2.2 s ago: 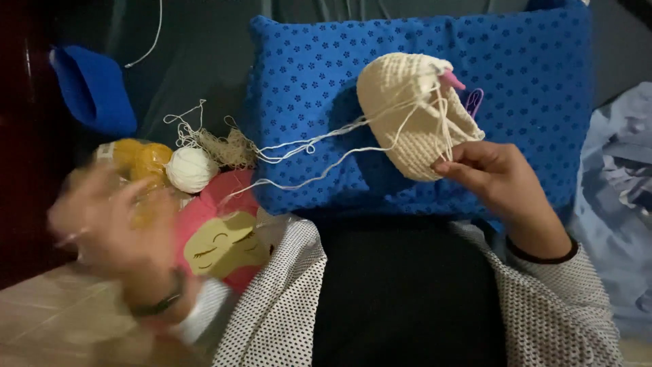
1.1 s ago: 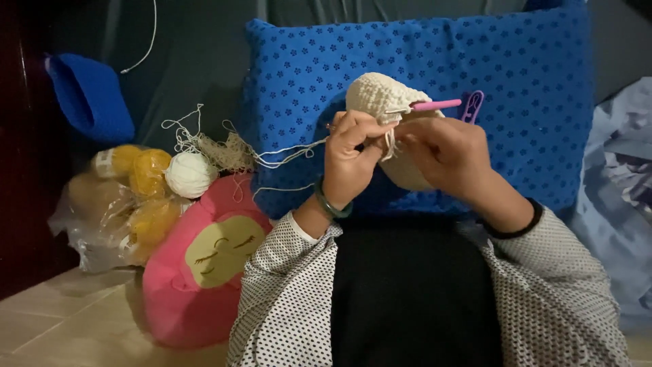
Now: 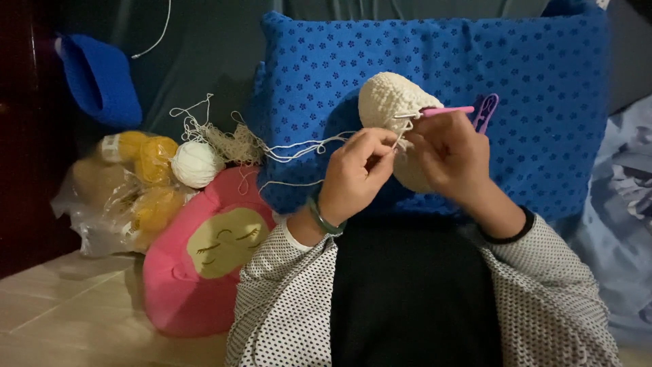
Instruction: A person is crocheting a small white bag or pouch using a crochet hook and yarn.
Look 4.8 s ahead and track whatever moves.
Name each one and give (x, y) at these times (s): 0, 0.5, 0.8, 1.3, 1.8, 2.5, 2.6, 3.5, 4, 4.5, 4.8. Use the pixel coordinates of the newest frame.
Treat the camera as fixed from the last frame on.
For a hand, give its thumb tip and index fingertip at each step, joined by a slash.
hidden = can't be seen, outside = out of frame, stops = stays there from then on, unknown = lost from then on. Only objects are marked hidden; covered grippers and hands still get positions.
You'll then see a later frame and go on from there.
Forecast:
pink crochet hook: (436, 112) (428, 121) (429, 123) (427, 121) (429, 118) (430, 118) (431, 118) (427, 116) (427, 116) (424, 120) (424, 120)
left hand: (396, 152)/(390, 158) (396, 151)/(391, 165) (386, 156)/(389, 161) (386, 156)/(390, 152) (390, 160)/(395, 157) (391, 155)/(395, 151) (392, 154)/(395, 150) (397, 149)/(400, 144) stops
right hand: (418, 137)/(412, 128) (407, 161)/(402, 155) (408, 162)/(402, 158) (403, 164)/(399, 158) (408, 172)/(403, 166) (420, 169)/(418, 147) (432, 157)/(423, 150) (405, 163)/(406, 149) stops

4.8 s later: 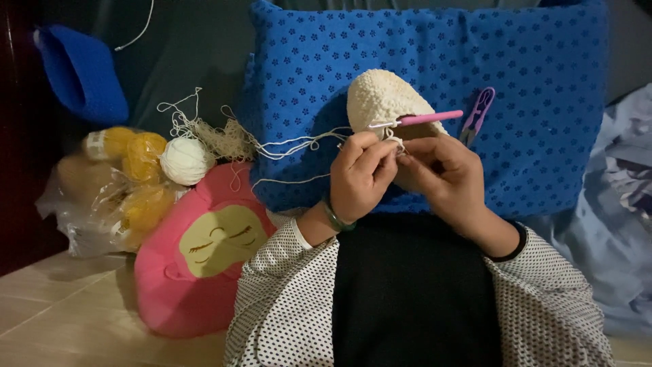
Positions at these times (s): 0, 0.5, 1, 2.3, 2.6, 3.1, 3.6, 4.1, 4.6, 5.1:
right hand: (402, 159)/(400, 146) (405, 154)/(404, 150) (404, 155)/(408, 158) (403, 160)/(403, 148) (405, 159)/(403, 151) stops

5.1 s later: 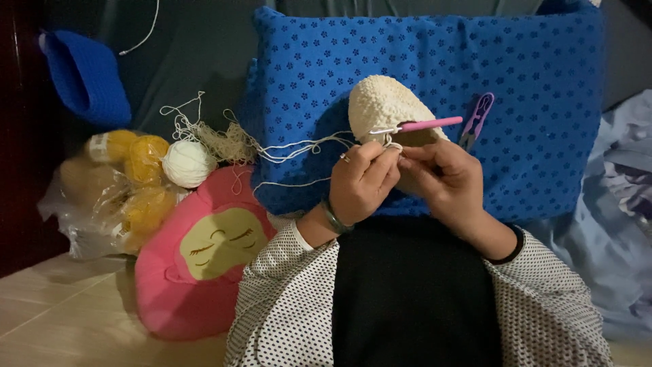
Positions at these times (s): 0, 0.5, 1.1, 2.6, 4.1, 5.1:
white yarn strand: (393, 147) (395, 147) (395, 146) (394, 147) (370, 179) (391, 152)
left hand: (398, 154)/(402, 148) (394, 151)/(397, 147) (394, 152)/(396, 150) (401, 158)/(402, 152) (325, 219)/(332, 219) (391, 160)/(393, 156)
right hand: (406, 161)/(403, 154) (404, 163)/(405, 154) (401, 163)/(400, 147) (406, 159)/(406, 153) (421, 138)/(424, 145) (396, 171)/(401, 161)

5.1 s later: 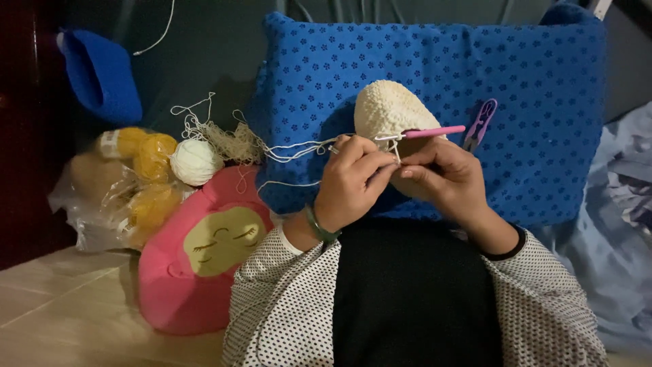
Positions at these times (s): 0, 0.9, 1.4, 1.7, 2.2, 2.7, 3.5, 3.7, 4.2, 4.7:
cream crocheted pouch: (399, 133) (398, 135) (397, 136) (399, 134) (401, 135) (401, 135) (413, 144) (412, 140) (416, 135) (431, 123)
pink crochet hook: (423, 134) (420, 135) (422, 136) (425, 132) (424, 136) (424, 137) (421, 123) (420, 113) (428, 103) (466, 92)
white yarn strand: (395, 155) (398, 156) (400, 159) (403, 158) (412, 162) (428, 162) (501, 173) (516, 176) (521, 186) (512, 203)
left hand: (395, 163)/(398, 158) (390, 159)/(390, 165) (390, 157)/(389, 162) (390, 155)/(399, 151) (403, 150)/(400, 157) (401, 154)/(404, 155) (397, 134)/(404, 135) (393, 124)/(400, 126) (409, 137)/(413, 112) (463, 129)/(443, 111)
right hand: (400, 173)/(405, 164) (411, 164)/(409, 164) (411, 167)/(410, 166) (409, 167)/(408, 165) (416, 165)/(417, 166) (445, 170)/(445, 173) (598, 202)/(598, 213) (645, 223)/(648, 236) outside/(638, 255) (588, 307)/(577, 322)

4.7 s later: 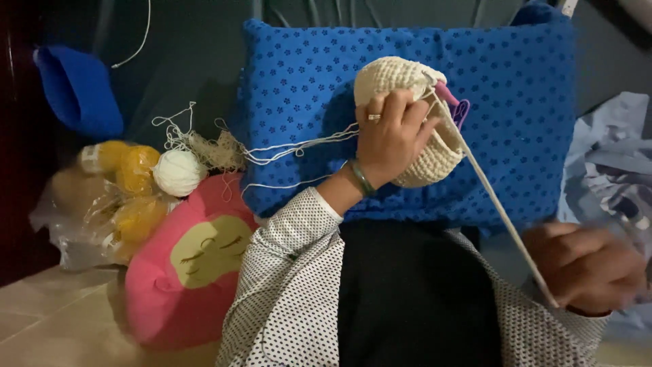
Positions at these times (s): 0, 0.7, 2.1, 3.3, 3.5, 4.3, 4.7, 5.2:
cream crocheted pouch: (412, 122) (399, 127) (412, 119) (363, 129) (393, 131) (398, 129) (399, 128) (400, 136)
pink crochet hook: (443, 92) (421, 98) hidden (376, 121) (406, 116) (398, 86) (408, 86) (390, 96)
white yarn strand: (491, 196) (382, 131) (315, 173) (254, 162) (285, 150) (275, 151) stops
left hand: (443, 127)/(423, 111) (377, 156)/(381, 146) (128, 291)/(150, 295) (355, 170)/(308, 101) (393, 131)/(369, 91) (373, 88)/(371, 89) (383, 98)/(365, 88) (360, 124)/(367, 85)
right hand: (567, 292)/(558, 308) (485, 155)/(489, 143) (444, 79)/(452, 96) (376, 206)/(392, 188) (456, 179)/(470, 160) (409, 179)/(408, 164) (408, 184)/(411, 157) (404, 102)/(397, 94)

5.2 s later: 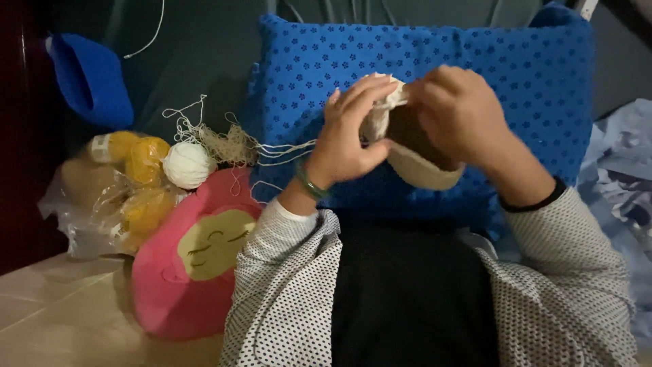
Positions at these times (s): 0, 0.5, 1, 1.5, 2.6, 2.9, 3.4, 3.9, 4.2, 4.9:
cream crocheted pouch: (413, 138) (420, 139) (423, 132) (421, 131) (409, 117) (393, 136) (383, 142) (383, 154) (396, 143) (395, 145)
pink crochet hook: (403, 98) (429, 86) (426, 79) (420, 80) (431, 69) (431, 78) (425, 78) (433, 98) (455, 105) (457, 112)
white yarn strand: (285, 152) (285, 152) (285, 152) (395, 89) (310, 131) (278, 150) (380, 83) (399, 89) (299, 116) (313, 115)
left hand: (373, 125)/(382, 86) (401, 124)/(407, 94) (411, 119)/(406, 78) (390, 102)/(380, 112) (391, 103)/(392, 55) (380, 114)/(398, 57) (393, 115)/(402, 75) (367, 127)/(399, 96) (402, 144)/(423, 93) (404, 151)/(425, 97)
right hand: (417, 104)/(411, 96) (418, 97)/(421, 89) (416, 101)/(419, 90) (424, 97)/(416, 91) (434, 79)/(433, 56) (414, 115)/(412, 67) (420, 108)/(417, 80) (423, 122)/(423, 119) (435, 125)/(438, 119) (433, 143)/(430, 136)

